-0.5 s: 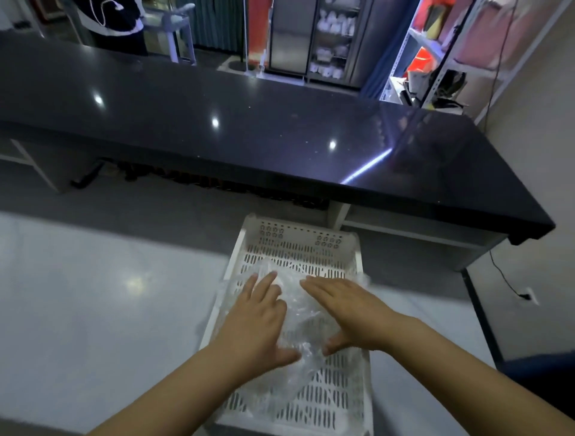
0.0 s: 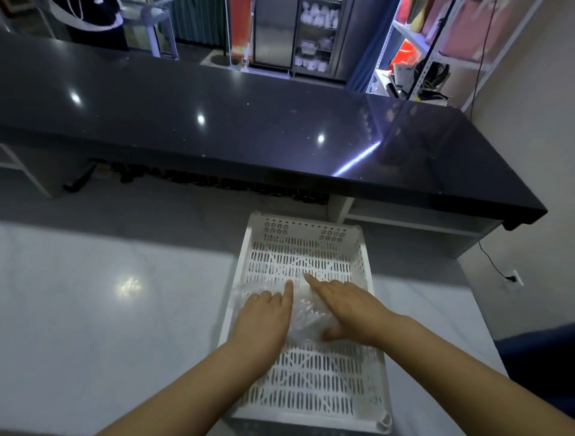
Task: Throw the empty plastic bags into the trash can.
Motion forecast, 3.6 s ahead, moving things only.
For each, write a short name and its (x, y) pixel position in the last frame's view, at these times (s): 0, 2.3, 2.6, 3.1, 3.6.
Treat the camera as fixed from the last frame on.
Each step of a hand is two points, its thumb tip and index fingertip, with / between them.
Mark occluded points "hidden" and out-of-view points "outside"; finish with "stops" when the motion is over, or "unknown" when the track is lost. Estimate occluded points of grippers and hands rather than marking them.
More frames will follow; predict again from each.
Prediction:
clear plastic bag: (304, 316) outside outside outside outside
left hand: (277, 324)/(288, 273) outside outside outside outside
right hand: (317, 339)/(305, 272) outside outside outside outside

